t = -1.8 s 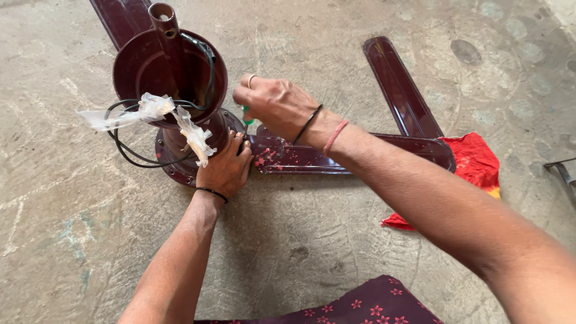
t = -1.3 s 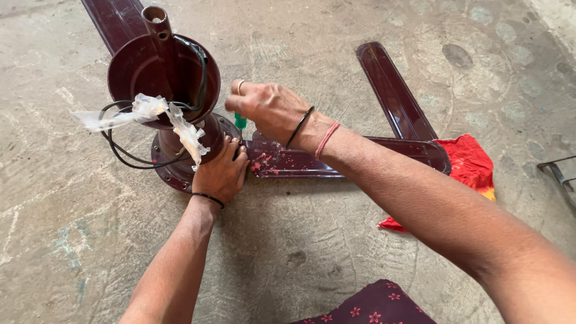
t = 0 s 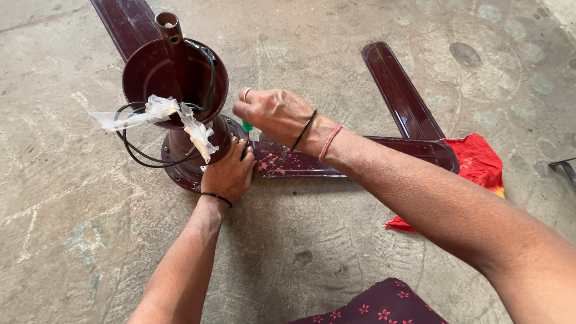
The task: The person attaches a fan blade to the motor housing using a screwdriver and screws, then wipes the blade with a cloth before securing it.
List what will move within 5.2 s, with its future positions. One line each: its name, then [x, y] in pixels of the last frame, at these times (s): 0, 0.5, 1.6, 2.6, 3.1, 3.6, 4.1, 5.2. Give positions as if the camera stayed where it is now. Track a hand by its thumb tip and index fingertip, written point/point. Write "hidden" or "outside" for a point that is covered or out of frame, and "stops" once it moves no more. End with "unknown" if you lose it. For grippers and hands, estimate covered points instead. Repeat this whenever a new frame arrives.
maroon ceiling fan motor with downrod: [189, 120] [188, 119] [192, 119] [192, 121] [194, 121] [200, 123] [199, 125] [195, 134]
green-handled screwdriver: [248, 125] hidden [251, 131] [255, 129] [258, 128] hidden hidden [293, 144]
right hand: [253, 107]/[249, 107] [242, 110]/[238, 104] [260, 115]/[267, 114] [246, 108]/[247, 113] [236, 75]/[242, 107] [229, 65]/[219, 79] [246, 38]/[239, 73] [292, 107]/[293, 105]

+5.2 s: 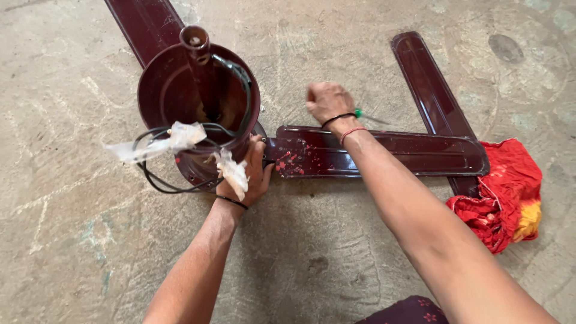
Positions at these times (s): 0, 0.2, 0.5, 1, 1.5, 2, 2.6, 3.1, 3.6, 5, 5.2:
maroon ceiling fan motor with downrod: [207, 133] [206, 124] [204, 123] [201, 128] [209, 115] [203, 133] [201, 132] [201, 137] [204, 137] [207, 178] [207, 178]
green-handled screwdriver: [362, 114] [362, 114] [362, 114] [362, 114] [362, 114] [362, 114] [362, 114] [322, 147] [319, 122] [267, 147] [272, 150]
maroon fan blade with pink specks: [382, 153] [381, 152] [379, 151] [378, 147] [379, 145] [373, 136] [369, 127] [373, 145] stops
left hand: [269, 164]/[262, 143] [269, 162]/[260, 134] [269, 163]/[258, 137] [248, 160]/[243, 152] [239, 142]/[187, 119] [245, 147]/[208, 120] [244, 146]/[209, 124] [244, 148]/[211, 122] [250, 150]/[209, 119] [189, 184]/[175, 133] [202, 155]/[183, 95]
right hand: [309, 105]/[310, 103] [278, 145]/[275, 140] [268, 151]/[266, 144] [265, 145]/[262, 141] [267, 142]/[261, 143] [263, 143]/[267, 142] [255, 141]/[263, 139] [307, 100]/[303, 102] [316, 116]/[318, 110] [268, 146]/[265, 136] [272, 148]/[265, 142]

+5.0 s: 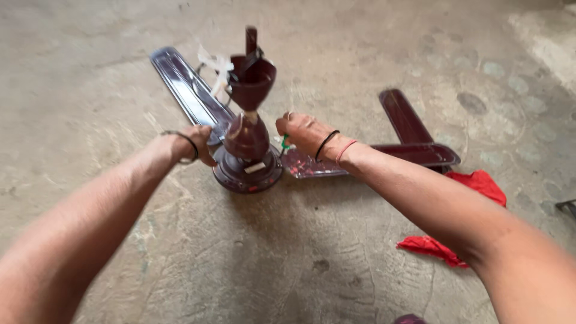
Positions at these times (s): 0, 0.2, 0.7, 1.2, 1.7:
left hand: [217, 168]/[209, 129] [234, 138]/[223, 96] [197, 88]/[191, 84] [286, 52]/outside [283, 74]/[270, 2]
right hand: [286, 138]/[284, 129] [289, 140]/[284, 134] [296, 132]/[293, 124] [291, 133]/[288, 128] [280, 119]/[290, 110]

